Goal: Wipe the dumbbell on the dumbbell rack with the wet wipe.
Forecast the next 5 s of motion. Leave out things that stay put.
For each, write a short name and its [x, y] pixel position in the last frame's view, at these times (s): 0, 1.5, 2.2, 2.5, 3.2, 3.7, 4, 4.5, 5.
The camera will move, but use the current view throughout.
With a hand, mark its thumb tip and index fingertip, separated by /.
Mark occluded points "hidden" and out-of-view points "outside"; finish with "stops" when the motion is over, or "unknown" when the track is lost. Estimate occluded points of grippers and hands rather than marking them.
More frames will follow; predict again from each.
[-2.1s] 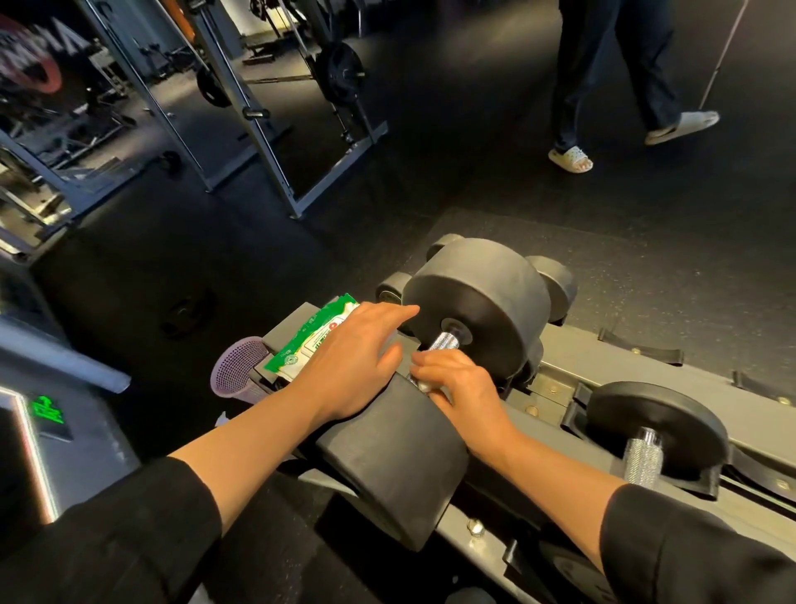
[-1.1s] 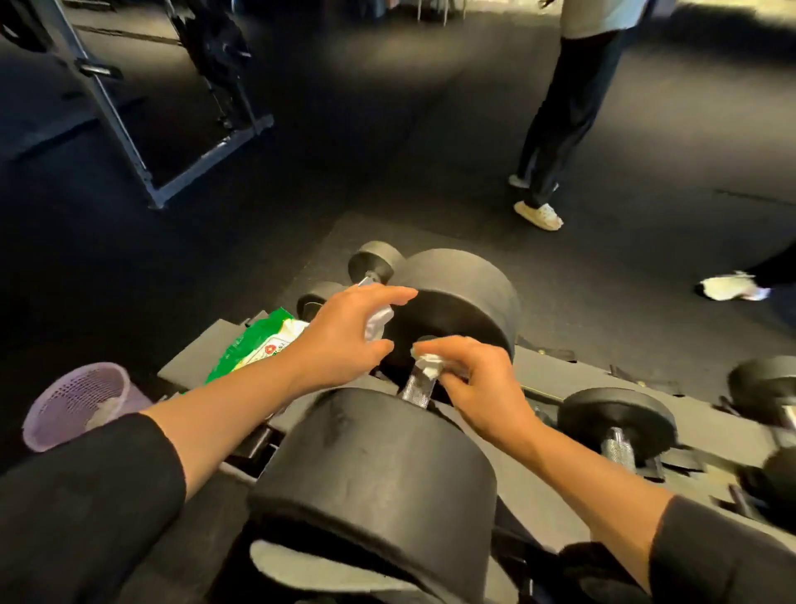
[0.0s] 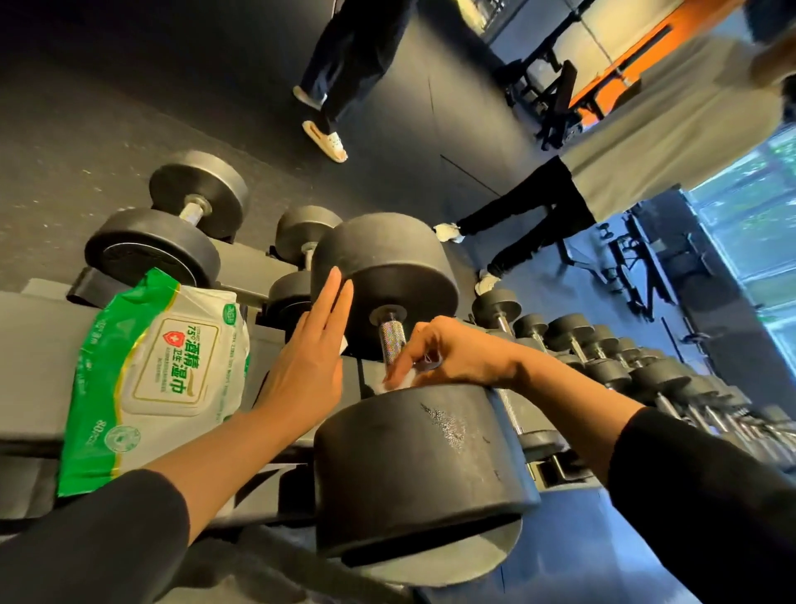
crumpled white wet wipe: [417, 371] [413, 271] [400, 312] [412, 319] [445, 316] [415, 342] [419, 333] [410, 336] [426, 375]
crumpled white wet wipe: [342, 344] [381, 252] [382, 287] [397, 304] [398, 292] hidden hidden hidden hidden
left hand: [339, 353]/[347, 279] [449, 275]/[379, 196] [390, 332]/[405, 230] [407, 339]/[427, 242] [393, 308]/[418, 243] [396, 298]/[438, 253] [387, 313]/[440, 263] stops
right hand: [405, 385]/[389, 378] [399, 294]/[408, 269] [418, 277]/[410, 271] [411, 311]/[411, 311] [459, 315]/[460, 292] [421, 350]/[419, 333] [409, 341]/[415, 324] [407, 336]/[407, 321] [424, 388]/[422, 384]

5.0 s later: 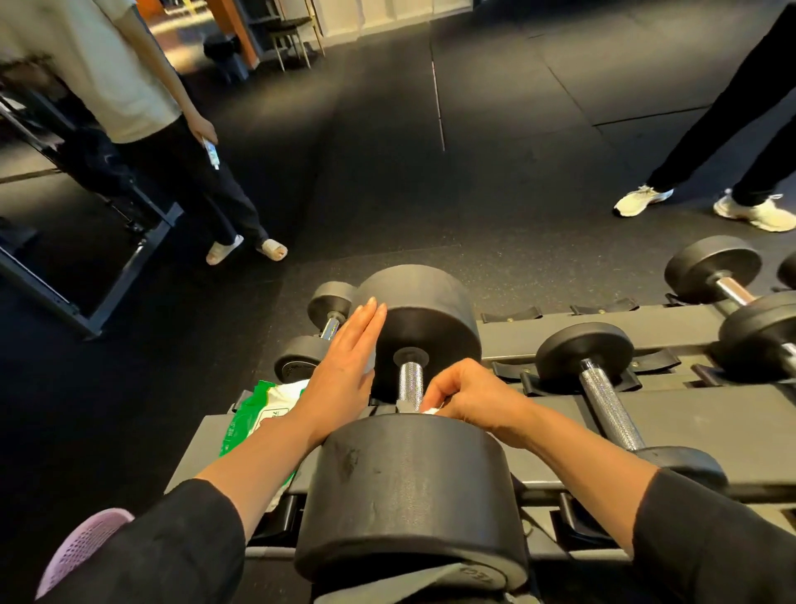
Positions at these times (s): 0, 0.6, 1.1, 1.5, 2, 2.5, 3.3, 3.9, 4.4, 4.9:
crumpled white wet wipe: [424, 410] [396, 402] [391, 383] [394, 419] [384, 405] [394, 394] [609, 360] [643, 386] [627, 378] [666, 430]
left hand: [375, 365]/[381, 304] [366, 359]/[372, 305] [352, 372]/[337, 319] [355, 380]/[332, 333] [358, 395]/[339, 341] [361, 388]/[347, 331] [498, 337]/[536, 284] [598, 386]/[606, 317] [601, 397]/[605, 326] [607, 389]/[614, 325]
right hand: [426, 422]/[419, 420] [398, 407]/[398, 402] [399, 382]/[380, 369] [398, 414]/[385, 405] [376, 409]/[378, 394] [402, 385]/[389, 382] [619, 360]/[605, 355] [657, 384]/[636, 374] [621, 384]/[616, 371] [654, 432]/[661, 419]

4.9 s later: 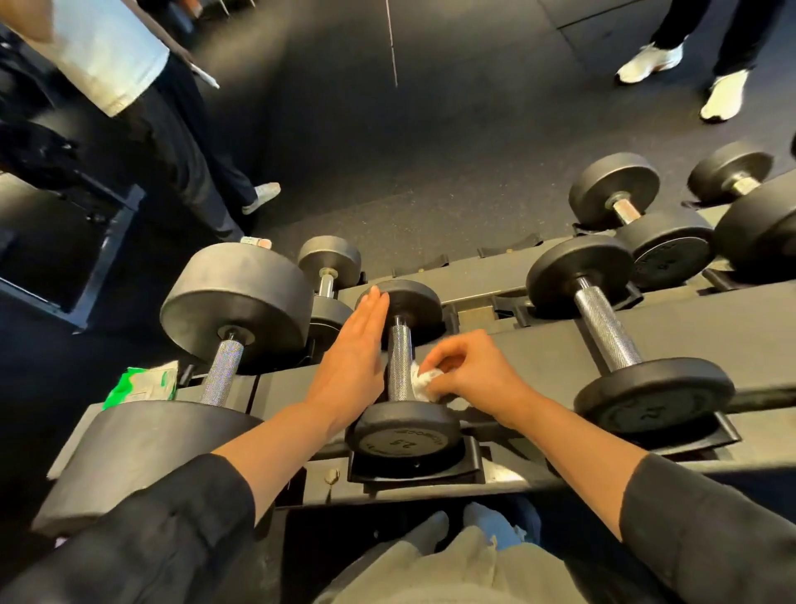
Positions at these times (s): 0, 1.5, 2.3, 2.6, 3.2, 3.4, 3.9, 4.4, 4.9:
crumpled white wet wipe: [425, 382] [381, 352] [378, 400] [417, 371] [579, 309] [579, 289] [572, 313] [611, 345] [590, 294]
left hand: [384, 347]/[385, 285] [334, 348]/[354, 293] [341, 349]/[359, 299] [335, 348]/[352, 295] [429, 303]/[486, 263] [484, 313]/[538, 252] [506, 325]/[534, 248] [532, 311]/[553, 235] [511, 322]/[537, 245]
right hand: [419, 384]/[416, 373] [379, 360]/[375, 356] [385, 401]/[374, 401] [421, 365]/[410, 360] [584, 313]/[562, 297] [580, 294]/[566, 277] [568, 316]/[549, 298] [623, 344]/[593, 335] [609, 286]/[584, 271]

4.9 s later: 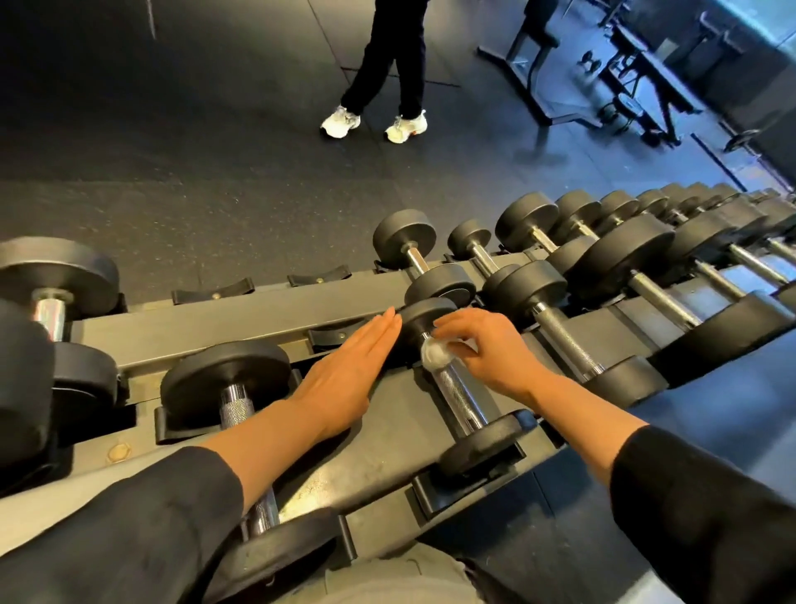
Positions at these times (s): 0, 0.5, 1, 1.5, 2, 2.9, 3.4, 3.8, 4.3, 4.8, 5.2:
crumpled white wet wipe: [437, 354] [433, 360] [472, 401] [442, 354] [470, 392] [456, 366] [477, 369] [498, 382] [579, 316] [550, 317] [541, 322]
left hand: [365, 380]/[397, 307] [387, 378]/[428, 305] [400, 372]/[438, 300] [406, 371]/[447, 304] [400, 375]/[442, 309] [403, 371]/[445, 306] [405, 369]/[440, 306] [445, 357]/[459, 298] [494, 328]/[522, 278] [488, 341]/[517, 289] [486, 341]/[519, 290]
right hand: [451, 347]/[431, 332] [444, 359]/[432, 346] [475, 398]/[473, 397] [446, 354]/[437, 343] [467, 391]/[467, 388] [448, 373]/[443, 355] [471, 377]/[471, 358] [492, 385]/[498, 375] [584, 320]/[579, 304] [553, 321]/[540, 303] [546, 329]/[541, 328]

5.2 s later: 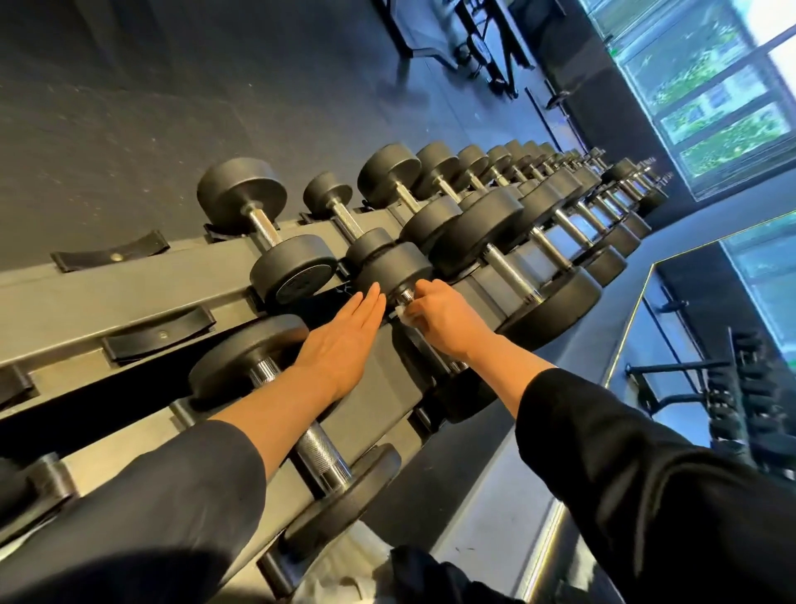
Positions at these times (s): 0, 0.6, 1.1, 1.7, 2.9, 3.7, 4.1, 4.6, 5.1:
crumpled white wet wipe: [407, 314] [437, 325] [417, 302] [456, 334] [432, 311] [462, 335] [461, 341] [483, 266] [523, 245]
left hand: [349, 343]/[383, 284] [353, 344]/[385, 282] [375, 332]/[401, 263] [411, 331]/[427, 269] [429, 324]/[427, 278] [430, 324]/[434, 278] [434, 322]/[437, 277] [454, 280]/[462, 235] [467, 272]/[486, 233]
right hand: [412, 322]/[407, 320] [446, 326]/[437, 318] [424, 301]/[415, 295] [456, 335]/[455, 332] [435, 311]/[432, 302] [457, 339]/[462, 329] [456, 343]/[464, 342] [482, 272]/[486, 250] [524, 249]/[518, 230]

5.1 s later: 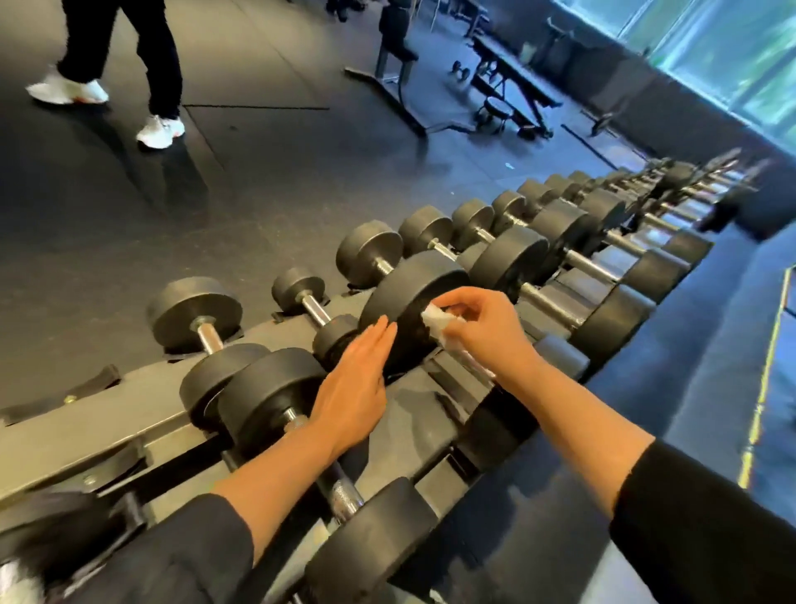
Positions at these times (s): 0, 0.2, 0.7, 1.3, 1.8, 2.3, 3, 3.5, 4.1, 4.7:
crumpled white wet wipe: [440, 323] [447, 322] [438, 343] [457, 325] [457, 347] [470, 328] [480, 350] [460, 341] [465, 331] [480, 341]
left hand: [380, 369]/[393, 314] [377, 378]/[389, 320] [370, 384]/[382, 320] [371, 382]/[382, 320] [406, 334]/[408, 277] [437, 320]/[437, 270] [442, 324]/[459, 270] [436, 328]/[446, 278] [420, 350]/[441, 308] [422, 349]/[442, 307]
right hand: [444, 327]/[428, 305] [459, 323]/[435, 310] [450, 346]/[432, 350] [472, 326]/[451, 319] [468, 345]/[450, 342] [478, 322]/[453, 304] [488, 350]/[479, 350] [464, 331]/[447, 327] [464, 337]/[457, 325] [480, 347]/[475, 339]

